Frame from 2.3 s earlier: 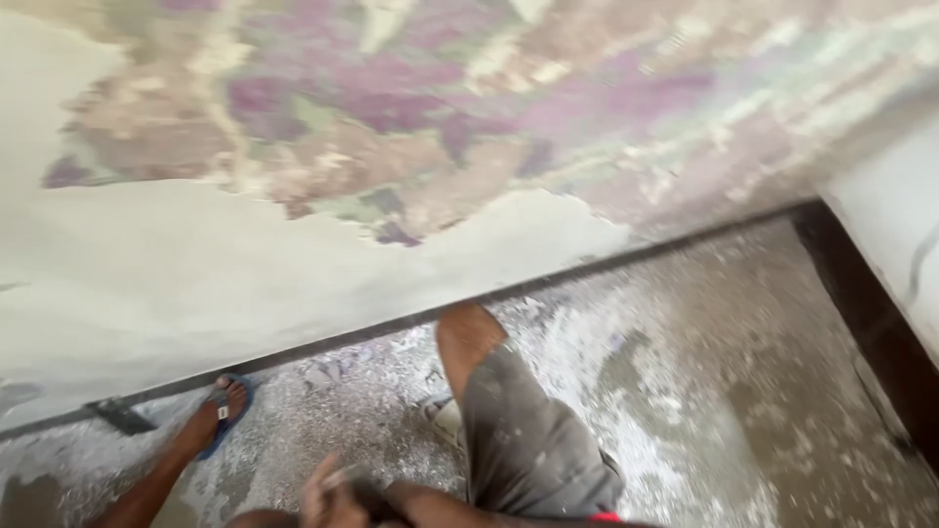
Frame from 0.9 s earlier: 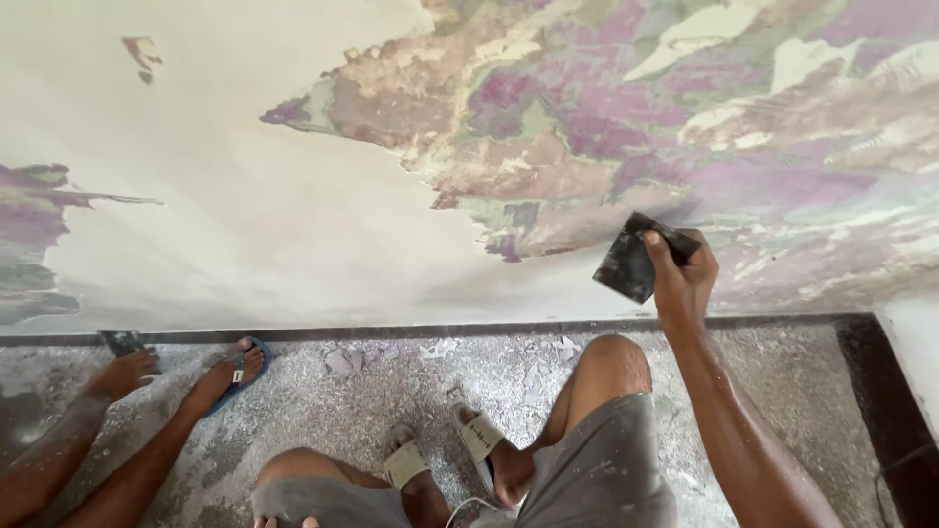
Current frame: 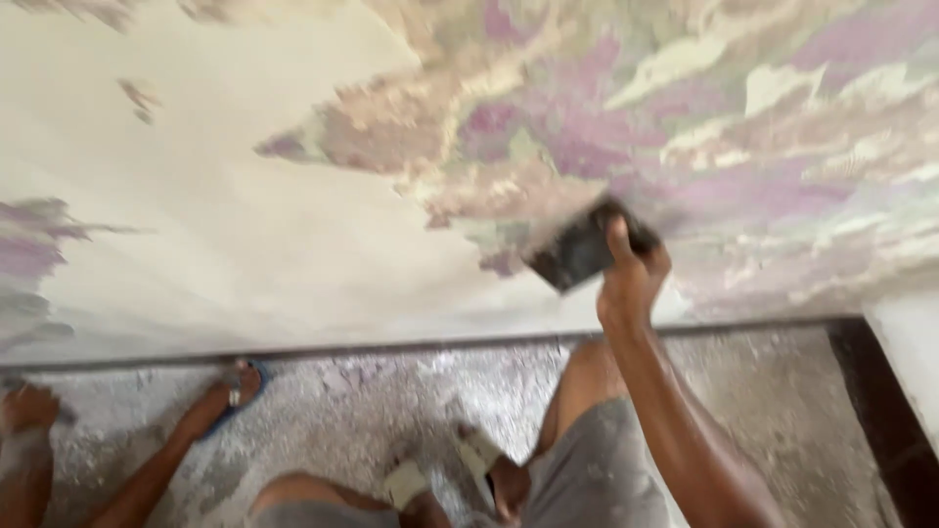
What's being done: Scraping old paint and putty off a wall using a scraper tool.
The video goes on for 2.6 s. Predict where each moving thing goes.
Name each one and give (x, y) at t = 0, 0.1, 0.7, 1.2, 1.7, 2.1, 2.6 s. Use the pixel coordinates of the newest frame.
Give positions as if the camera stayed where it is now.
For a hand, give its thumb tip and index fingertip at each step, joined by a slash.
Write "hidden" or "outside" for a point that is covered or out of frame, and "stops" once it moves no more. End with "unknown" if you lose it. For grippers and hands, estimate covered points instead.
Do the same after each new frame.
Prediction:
dark flat metal scraper: (590, 245) (593, 266) (576, 262) (571, 256) (550, 223) (550, 236) (548, 238)
right hand: (620, 231)/(623, 229) (629, 246)/(630, 243) (619, 241)/(616, 241) (613, 235)/(615, 229) (581, 192)/(569, 215) (581, 210)/(573, 225) (574, 202)/(568, 193)

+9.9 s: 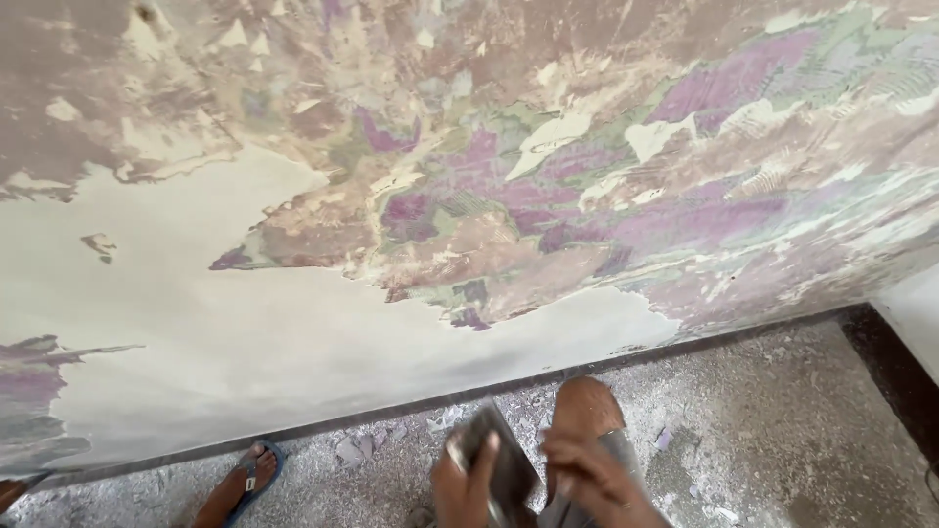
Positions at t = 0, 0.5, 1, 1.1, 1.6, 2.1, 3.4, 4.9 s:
dark flat metal scraper: (494, 459) (492, 252) (478, 242) (495, 243) (512, 231) (527, 236) (598, 252) (611, 279)
left hand: (491, 499)/(476, 474) (495, 260)/(481, 249) (490, 245)/(485, 242) (493, 245)/(481, 235) (516, 243)/(498, 231) (531, 244)/(525, 234) (611, 268)/(609, 264) (619, 298)/(614, 290)
right hand: (563, 481)/(543, 452) (552, 486)/(542, 485) (506, 505)/(498, 509) (510, 505)/(498, 507) (511, 501)/(499, 501) (522, 506)/(507, 501) (521, 502)/(510, 502) (537, 498)/(525, 495)

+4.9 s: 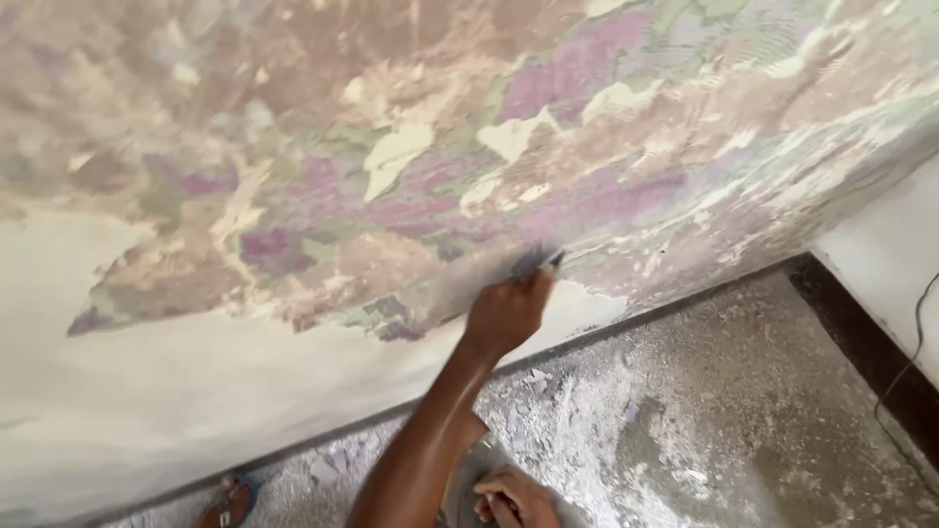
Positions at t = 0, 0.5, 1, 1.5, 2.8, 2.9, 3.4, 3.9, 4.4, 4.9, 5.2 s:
dark flat metal scraper: (537, 265) (520, 273) (495, 321) (503, 416) (299, 300) (301, 308) (286, 320) (289, 324) (300, 291) (322, 316) (283, 301)
left hand: (546, 284)/(542, 276) (539, 297)/(537, 284) (506, 330)/(513, 312) (511, 428)/(501, 412) outside outside outside outside outside outside outside
right hand: (494, 492)/(482, 491) (489, 497)/(475, 499) (491, 495)/(476, 493) (515, 462)/(512, 406) (305, 317)/(311, 300) (305, 324)/(300, 303) (300, 339)/(309, 324) (307, 338)/(309, 315) (311, 311)/(322, 291) (345, 327)/(354, 319) (289, 320)/(303, 303)

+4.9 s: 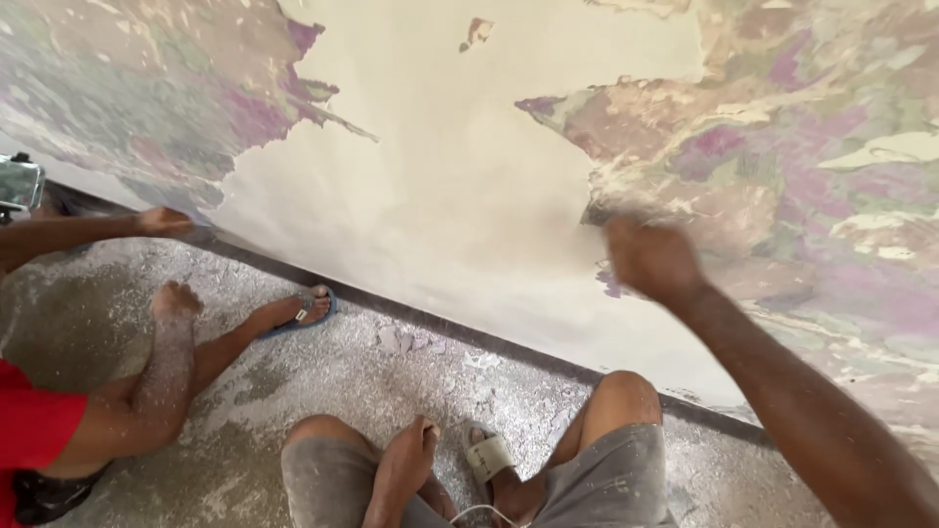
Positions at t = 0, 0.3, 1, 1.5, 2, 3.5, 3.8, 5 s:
dark flat metal scraper: (603, 219) (632, 185) (628, 173) (609, 183) (602, 205) (635, 172) (604, 215) (589, 222)
right hand: (616, 239)/(625, 238) (629, 201)/(637, 197) (626, 190)/(640, 186) (612, 198)/(619, 203) (611, 224)/(623, 217) (628, 181)/(641, 184) (611, 231)/(622, 225) (591, 240)/(607, 227)

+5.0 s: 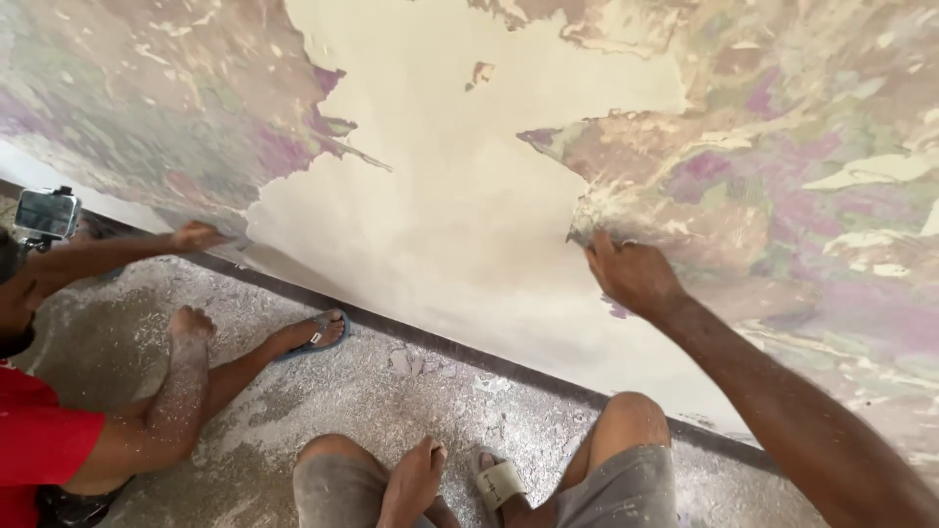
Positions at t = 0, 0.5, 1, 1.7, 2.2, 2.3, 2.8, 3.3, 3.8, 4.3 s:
dark flat metal scraper: (588, 239) (625, 178) (610, 211) (592, 215) (589, 224) (616, 178) (588, 225) (583, 236) (581, 247) (586, 229)
right hand: (590, 256)/(606, 243) (619, 188)/(644, 186) (611, 219)/(617, 225) (593, 220)/(608, 218) (598, 233)/(613, 227) (610, 184)/(629, 185) (599, 237)/(609, 234) (598, 249)/(607, 234) (594, 262)/(599, 251) (588, 243)/(599, 245)

